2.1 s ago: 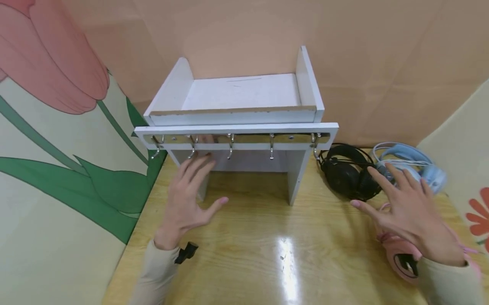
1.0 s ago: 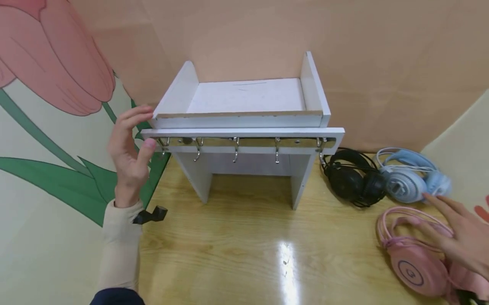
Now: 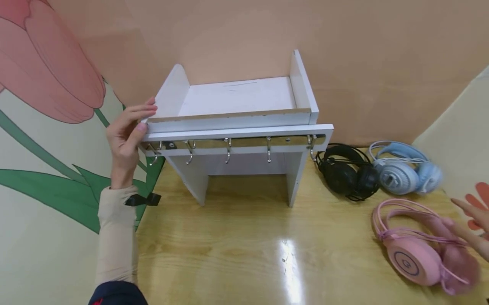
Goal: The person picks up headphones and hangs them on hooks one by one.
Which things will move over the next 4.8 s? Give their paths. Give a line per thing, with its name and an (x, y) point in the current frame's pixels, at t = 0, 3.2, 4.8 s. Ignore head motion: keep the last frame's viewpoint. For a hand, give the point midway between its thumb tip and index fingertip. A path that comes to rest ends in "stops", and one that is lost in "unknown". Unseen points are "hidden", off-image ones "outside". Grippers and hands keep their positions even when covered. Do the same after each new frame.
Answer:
pink headphones: (423, 248) hidden (400, 231)

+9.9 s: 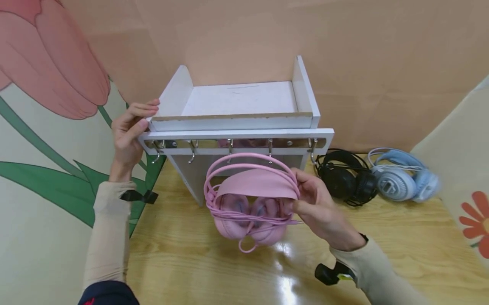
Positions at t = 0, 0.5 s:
pink headphones: (251, 202) (240, 202)
right hand: (292, 198) (280, 201)

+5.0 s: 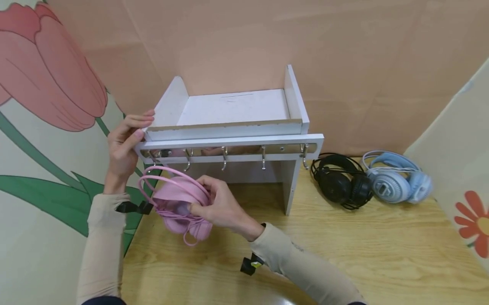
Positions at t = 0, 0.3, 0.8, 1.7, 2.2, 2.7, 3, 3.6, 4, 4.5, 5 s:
pink headphones: (180, 203) (176, 204) (174, 202) (173, 198) (171, 195) stops
right hand: (197, 201) (197, 201) (196, 197) (199, 192) (267, 207) (348, 166) (363, 152) (360, 151) (359, 156) (355, 159) (361, 159)

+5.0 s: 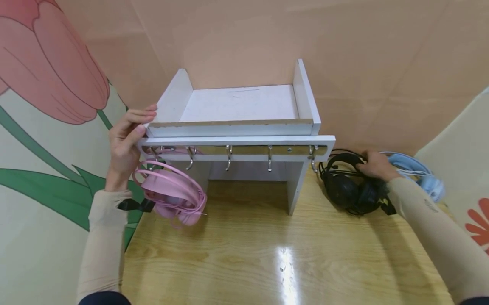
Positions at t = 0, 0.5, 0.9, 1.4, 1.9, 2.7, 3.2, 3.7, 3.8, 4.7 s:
black headphones: (351, 182) (353, 182) (352, 182) (351, 183) (351, 184) (352, 186) (353, 187) (354, 189) (354, 190) (360, 194)
right hand: (370, 160) (371, 157) (370, 157) (369, 163) (369, 161) (372, 162) (375, 162) (376, 164) (377, 165) (392, 175)

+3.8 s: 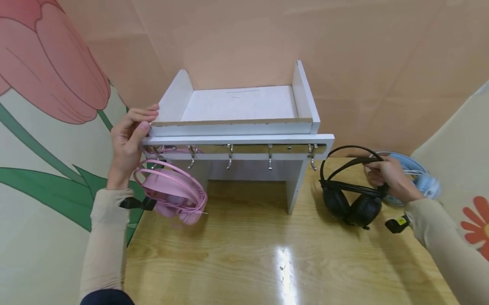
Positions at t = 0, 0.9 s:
right hand: (374, 164) (389, 173)

